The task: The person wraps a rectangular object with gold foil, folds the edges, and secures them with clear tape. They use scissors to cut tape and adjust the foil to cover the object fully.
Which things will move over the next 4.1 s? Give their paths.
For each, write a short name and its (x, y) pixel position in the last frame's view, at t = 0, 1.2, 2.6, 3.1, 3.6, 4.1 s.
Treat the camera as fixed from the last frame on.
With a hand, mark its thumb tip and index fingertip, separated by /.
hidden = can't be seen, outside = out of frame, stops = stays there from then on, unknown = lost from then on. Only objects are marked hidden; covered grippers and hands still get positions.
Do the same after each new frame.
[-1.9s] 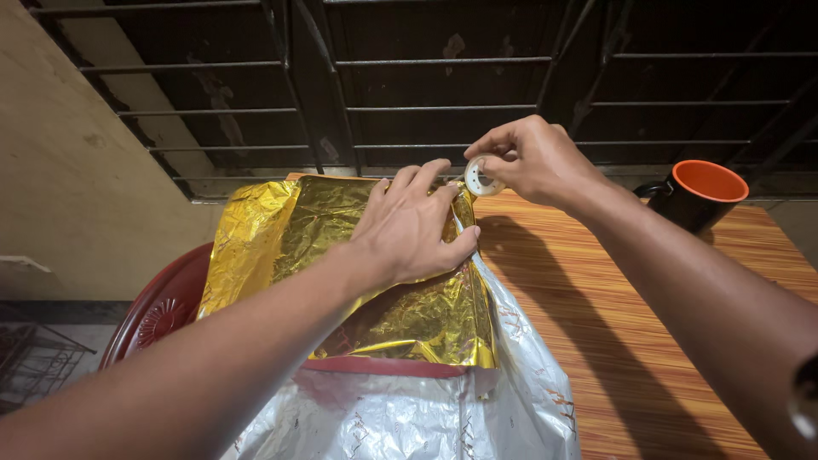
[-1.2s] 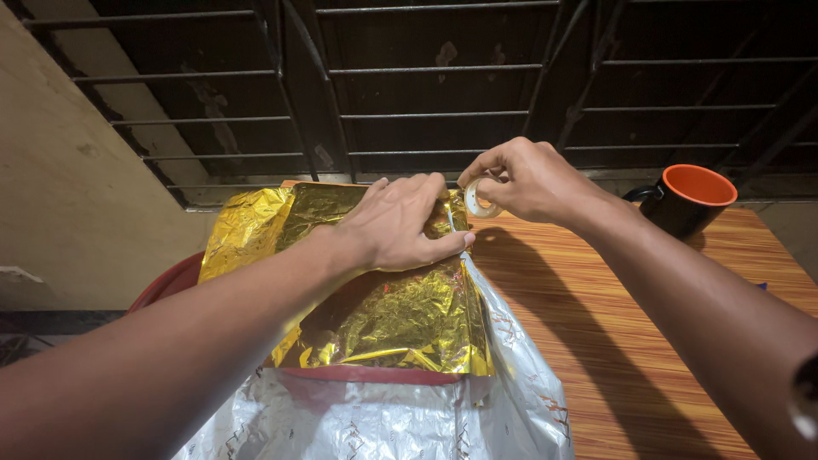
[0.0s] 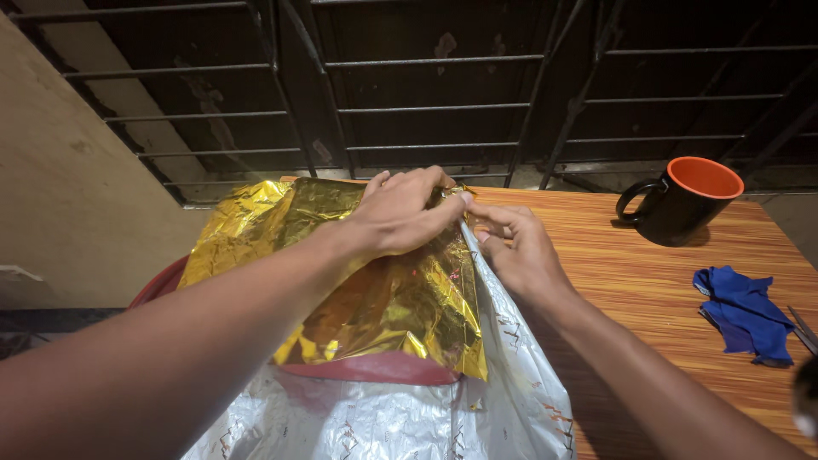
roll of clear tape: (491, 231) (488, 231) (491, 246) (503, 234) (507, 222) (505, 221)
left hand: (464, 202)/(445, 189) (470, 205)/(445, 196) (466, 211)/(473, 206) (493, 257)/(502, 196) (505, 255)/(496, 203) (508, 255)/(493, 200)
right hand: (476, 233)/(466, 202) (489, 236)/(499, 202) (501, 248)/(508, 207) (514, 219)/(526, 190) (681, 305)/(699, 294) (747, 401)/(773, 411)

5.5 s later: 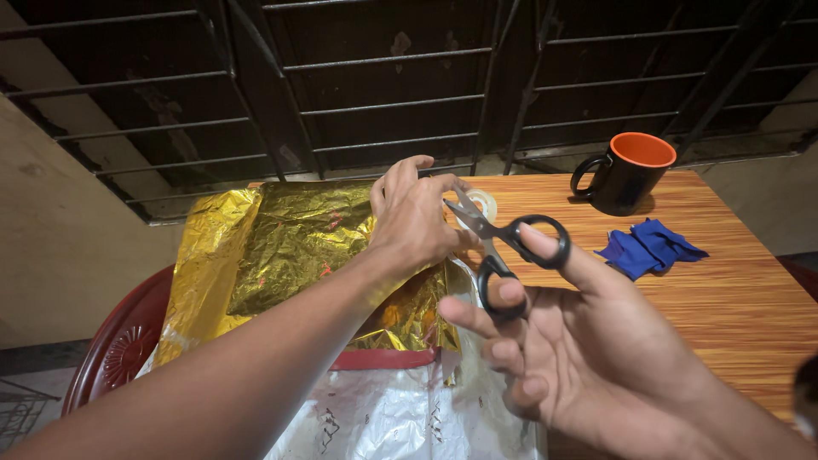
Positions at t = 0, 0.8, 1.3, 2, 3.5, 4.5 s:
roll of clear tape: (477, 208) (477, 207) (479, 211) (481, 215) (620, 355) hidden
black-handled scissors: (489, 236) (471, 233) (466, 231) (459, 234) (710, 333) (723, 340)
left hand: (479, 251)/(466, 197) (478, 249)/(465, 197) (471, 247)/(465, 200) (468, 233)/(468, 199) (604, 346)/(605, 330) (420, 201)/(420, 181)
right hand: (533, 230)/(522, 300) (493, 227)/(496, 285) (478, 215)/(484, 270) (471, 226)/(478, 268) (730, 379)/(770, 397) (450, 235)/(442, 204)

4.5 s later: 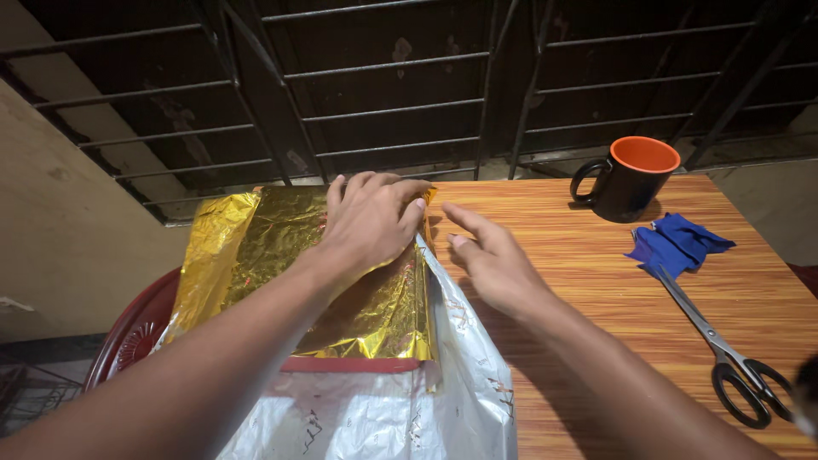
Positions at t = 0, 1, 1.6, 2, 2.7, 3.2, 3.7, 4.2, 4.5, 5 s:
gold foil-wrapped red box: (326, 281) (326, 281) (334, 303) (331, 316) (322, 324) (321, 316) (335, 305) stops
left hand: (417, 203)/(419, 183) (421, 206)/(412, 175) (396, 356)/(385, 308) (419, 398)/(395, 317) (406, 396)/(417, 316) (365, 370)/(384, 312) (414, 341)/(418, 284) (441, 357)/(466, 272) (430, 337)/(435, 287) (463, 345)/(453, 276)
right hand: (448, 237)/(442, 206) (441, 246)/(431, 209) (504, 375)/(497, 359) (475, 384)/(471, 346) (457, 371)/(477, 330) (417, 379)/(431, 318) (459, 353)/(469, 287) (445, 371)/(463, 303) (435, 398)/(465, 325) outside/(479, 428)

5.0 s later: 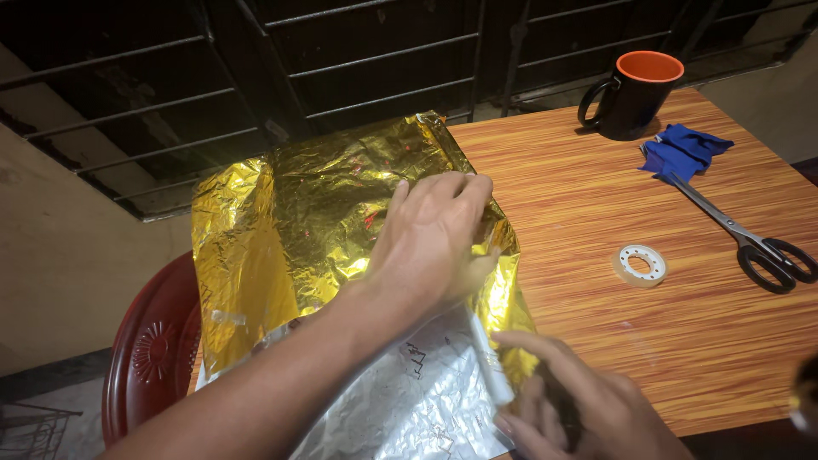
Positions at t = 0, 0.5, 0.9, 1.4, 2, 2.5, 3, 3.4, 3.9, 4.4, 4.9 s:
gold foil-wrapped red box: (358, 245) (372, 247) (369, 244) (369, 246) (379, 245) (371, 244) (371, 245) (378, 242) stops
left hand: (498, 259)/(480, 196) (472, 265)/(473, 205) (519, 261)/(481, 191) (482, 245)/(474, 214) (463, 346)/(440, 302) (473, 367)/(381, 332) (450, 360)/(448, 367) (355, 390)/(348, 408) (414, 433)/outside (434, 397)/(452, 423) (426, 279)/(456, 302)
right hand: (512, 422)/(514, 341) (534, 313)/(506, 279) (522, 308)/(498, 284) (505, 315)/(480, 294) (527, 263)/(509, 256) (506, 231)/(485, 206) (501, 245)/(478, 206) (489, 234)/(470, 204) (484, 231)/(465, 203) (482, 233)/(458, 215) (485, 234)/(460, 217)

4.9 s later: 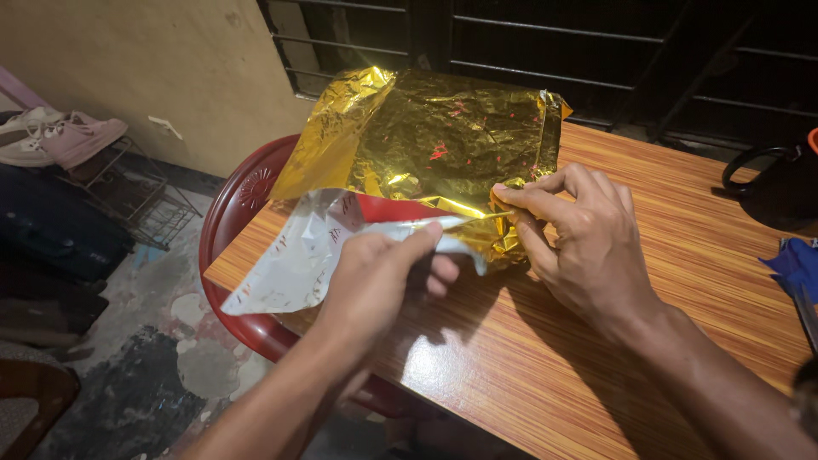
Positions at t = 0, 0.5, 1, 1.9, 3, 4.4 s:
gold foil-wrapped red box: (422, 176) (428, 157) stops
left hand: (434, 226)/(451, 262) (460, 142)/(479, 163) (447, 197)/(469, 229) (466, 149)/(491, 173) (467, 143)/(499, 164) (512, 183)/(501, 174)
right hand: (515, 222)/(500, 195) (497, 246)/(517, 199) (510, 233)/(505, 213) (542, 209)/(527, 168) (525, 214)/(523, 160) (528, 233)/(523, 186)

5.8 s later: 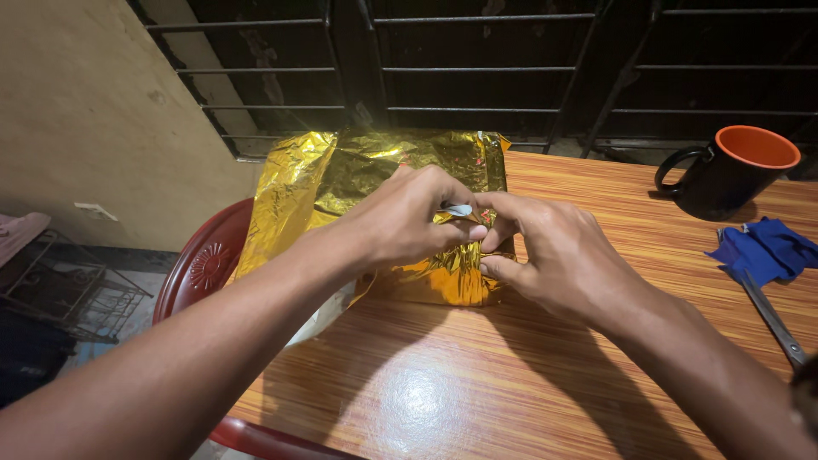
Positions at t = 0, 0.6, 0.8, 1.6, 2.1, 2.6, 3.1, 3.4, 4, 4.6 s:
gold foil-wrapped red box: (383, 220) (380, 221) (387, 219) (385, 217) (381, 218) (386, 218) (381, 220) (382, 220) (384, 221) (407, 225)
left hand: (484, 235)/(472, 223) (483, 239)/(486, 233) (481, 240)/(476, 240) (496, 241)/(476, 233) (490, 241)/(461, 217) (494, 227)/(459, 208) (382, 342)/(344, 289) (252, 371)/(257, 315) (211, 258)/(253, 285) (341, 293)/(349, 292)
right hand: (482, 260)/(469, 201) (471, 268)/(468, 204) (495, 266)/(474, 209) (495, 269)/(488, 181) (493, 257)/(494, 199) (455, 296)/(449, 254) (439, 290)/(424, 230) (446, 289)/(429, 236) (464, 275)/(442, 234) (528, 265)/(492, 223)

